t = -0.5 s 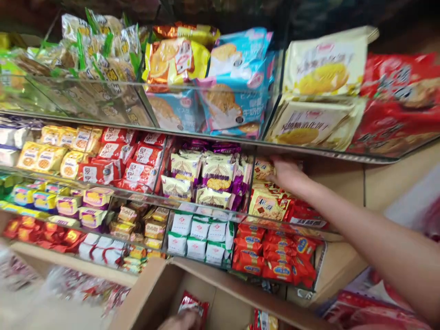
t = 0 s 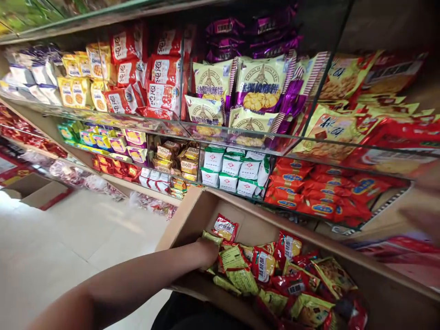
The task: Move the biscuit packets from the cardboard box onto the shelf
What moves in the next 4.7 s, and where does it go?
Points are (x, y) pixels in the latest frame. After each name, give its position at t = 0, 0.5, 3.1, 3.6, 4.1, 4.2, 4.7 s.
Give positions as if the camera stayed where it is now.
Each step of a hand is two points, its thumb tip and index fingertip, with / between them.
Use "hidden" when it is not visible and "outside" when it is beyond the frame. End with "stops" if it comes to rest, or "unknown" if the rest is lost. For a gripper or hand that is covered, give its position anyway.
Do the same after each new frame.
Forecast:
yellow biscuit packet with red trim: hidden (233, 259) (324, 85) (325, 85) (322, 86) (333, 77) (333, 77)
yellow biscuit packet with red trim: hidden hidden hidden hidden hidden (235, 246) (301, 235)

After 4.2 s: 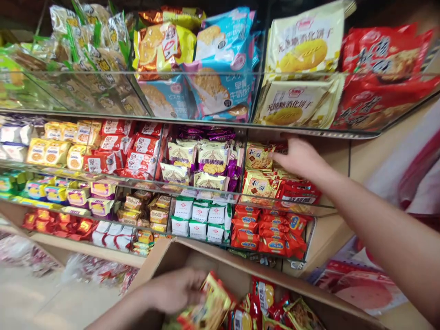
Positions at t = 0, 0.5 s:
yellow biscuit packet with red trim: (208, 305) (259, 278)
left hand: (214, 301)/(210, 304) (241, 256)/(242, 254)
right hand: (270, 155)/(278, 143) (271, 256)/(268, 266)

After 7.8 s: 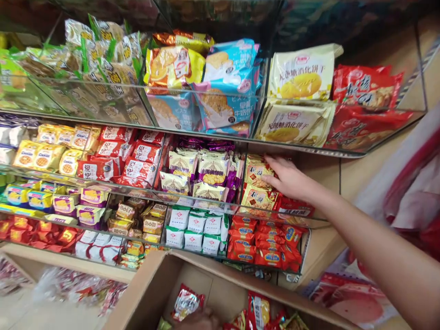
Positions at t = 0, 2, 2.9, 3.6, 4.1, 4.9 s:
yellow biscuit packet with red trim: hidden (260, 299) (315, 185) (258, 171) (262, 172) (269, 170)
right hand: (263, 173)/(266, 154) (286, 294)/(281, 281) (311, 200)/(320, 181) (259, 170)/(252, 163) (299, 206)/(289, 206) (294, 192)/(291, 198)

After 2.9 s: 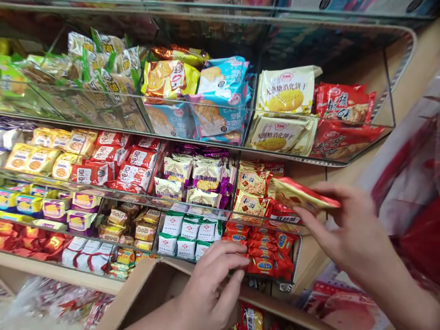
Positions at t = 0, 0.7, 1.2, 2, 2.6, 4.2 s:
yellow biscuit packet with red trim: (301, 194) (250, 180) (253, 181) (260, 179) hidden (258, 178)
left hand: (238, 277)/(249, 265) (279, 235)/(256, 198) (274, 221)/(258, 201) (255, 192)/(259, 180) (263, 205)/(274, 189) (262, 259)/(257, 282)
right hand: (298, 209)/(306, 191) (252, 179)/(245, 171) (289, 215)/(281, 215) (286, 200)/(283, 206) (284, 210)/(281, 204) (309, 273)/(289, 285)

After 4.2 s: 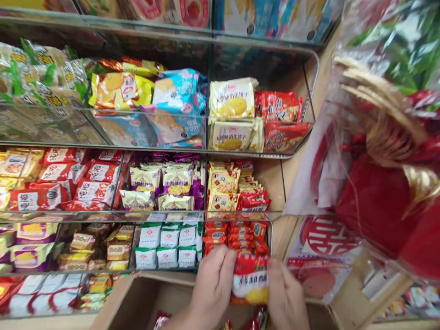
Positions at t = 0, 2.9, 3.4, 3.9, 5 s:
red biscuit packet with white label: (250, 279) (245, 170) (242, 169) stops
left hand: (231, 254)/(230, 277) (245, 209)/(238, 193) (243, 211)/(236, 197) (243, 211)/(236, 197) (226, 208)/(220, 195)
right hand: (272, 257)/(259, 272) (255, 169)/(253, 170) unknown

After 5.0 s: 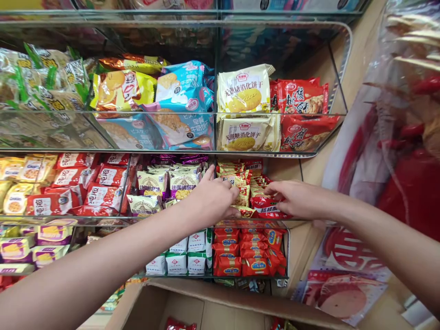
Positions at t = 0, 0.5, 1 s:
left hand: (238, 213)/(231, 198) (232, 206)/(235, 202) (247, 224)/(255, 206)
right hand: (279, 207)/(265, 200) (286, 213)/(278, 220) (283, 217)/(275, 222)

